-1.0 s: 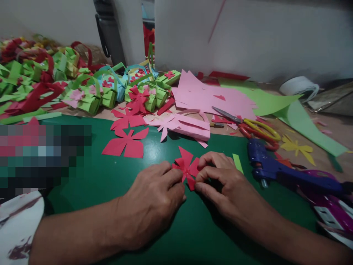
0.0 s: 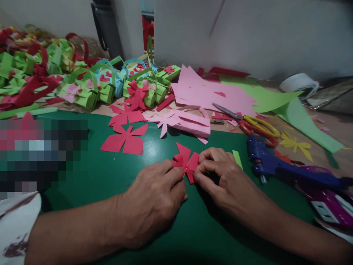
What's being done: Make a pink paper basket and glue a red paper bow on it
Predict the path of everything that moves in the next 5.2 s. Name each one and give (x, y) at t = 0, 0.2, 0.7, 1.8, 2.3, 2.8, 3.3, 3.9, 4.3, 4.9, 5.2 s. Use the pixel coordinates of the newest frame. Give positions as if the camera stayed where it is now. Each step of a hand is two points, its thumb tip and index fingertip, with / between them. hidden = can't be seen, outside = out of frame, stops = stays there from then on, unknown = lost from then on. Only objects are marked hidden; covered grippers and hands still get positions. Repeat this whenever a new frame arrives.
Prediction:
red paper bow: (186, 165) (186, 165) (188, 163) (188, 164) (187, 164) (187, 163) (186, 163) (186, 160) (189, 161) (210, 162) (200, 160)
left hand: (189, 194)/(183, 194) (190, 194)/(184, 193) (191, 198)/(187, 188) (189, 195)/(186, 188) (190, 196)/(186, 189) (190, 197)/(187, 189) (189, 196)/(186, 189) (187, 193)/(185, 190) (183, 184)/(193, 179) (184, 181)/(191, 182) (204, 153)/(187, 153)
right hand: (196, 170)/(200, 184) (197, 169)/(203, 184) (196, 170)/(200, 182) (195, 166)/(200, 181) (194, 166)/(200, 180) (195, 166)/(200, 178) (196, 166)/(194, 175) (194, 172)/(192, 176) (203, 168)/(194, 179) (222, 166)/(217, 177) (221, 171)/(204, 178)

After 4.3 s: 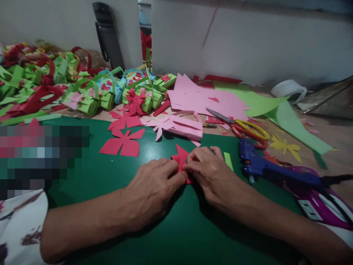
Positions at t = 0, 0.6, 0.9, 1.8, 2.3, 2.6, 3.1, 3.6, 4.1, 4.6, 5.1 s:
red paper bow: (182, 162) (201, 163) (190, 160) (184, 154) (184, 158) (188, 174) (190, 171) stops
left hand: (176, 184)/(186, 179) (176, 180)/(183, 182) (191, 153)/(179, 154) (183, 162)/(175, 164) (185, 165)/(179, 167) (179, 169)/(175, 151) (187, 184)/(190, 192) (192, 180)/(188, 196) (189, 191)/(185, 190) stops
right hand: (194, 169)/(186, 179) (210, 166)/(207, 176) (208, 170)/(193, 177) (205, 177)/(208, 166) (209, 171)/(202, 175) (204, 173)/(203, 185) (198, 179)/(196, 182) (195, 179)/(200, 183) (197, 183)/(202, 186) (201, 183)/(208, 186) (199, 182)/(205, 186)

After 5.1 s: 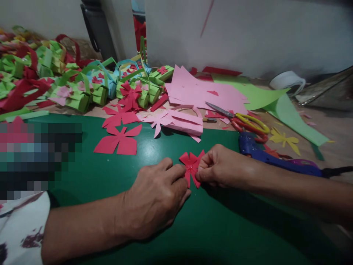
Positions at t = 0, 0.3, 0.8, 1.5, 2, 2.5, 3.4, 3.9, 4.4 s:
left hand: (190, 190)/(185, 190) (190, 190)/(185, 190) (189, 189)/(185, 189) (189, 191)/(183, 191) (190, 192)/(189, 186) (200, 206)/(191, 185) (197, 202)/(190, 185) stops
right hand: (200, 179)/(207, 183) (200, 178)/(207, 182) (199, 178)/(206, 183) (201, 177)/(206, 181) (198, 176)/(206, 182) (196, 174)/(206, 179) (196, 171)/(207, 181) (197, 172)/(206, 180) (209, 161)/(212, 171)

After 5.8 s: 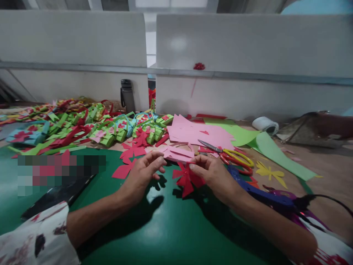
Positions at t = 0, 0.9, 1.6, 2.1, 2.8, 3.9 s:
red paper bow: (187, 177) (187, 175) (184, 183) (183, 191) (184, 186) (183, 187)
left hand: (166, 158)/(167, 158) (188, 173)/(188, 173) (187, 178)/(185, 185) (187, 181)/(184, 192) (185, 186)/(186, 188) (184, 181)/(182, 180)
right hand: (187, 165)/(191, 169) (188, 163)/(189, 157) (185, 175)/(186, 177) (186, 172)/(185, 175) (189, 172)/(192, 180) (192, 171)/(190, 167)

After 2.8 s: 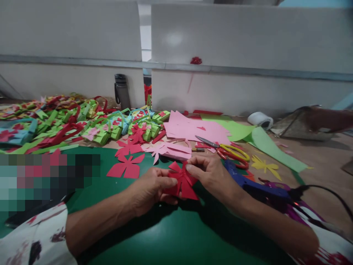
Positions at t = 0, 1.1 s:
left hand: (183, 182)/(185, 184) (182, 177)/(179, 176)
right hand: (187, 167)/(190, 175) (190, 167)/(188, 163)

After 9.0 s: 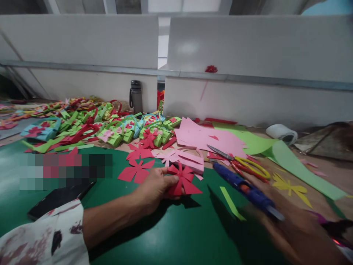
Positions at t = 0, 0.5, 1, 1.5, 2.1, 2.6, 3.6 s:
red paper bow: (181, 181) (188, 193) (191, 197) (195, 205) (193, 208) stops
blue hot glue gun: hidden (241, 195) (258, 206) stops
left hand: (182, 178)/(183, 175) (190, 189)/(188, 183) (195, 193)/(192, 189) (201, 203)/(200, 202) (197, 203)/(200, 203) (198, 204)/(197, 206) (197, 201)/(196, 203)

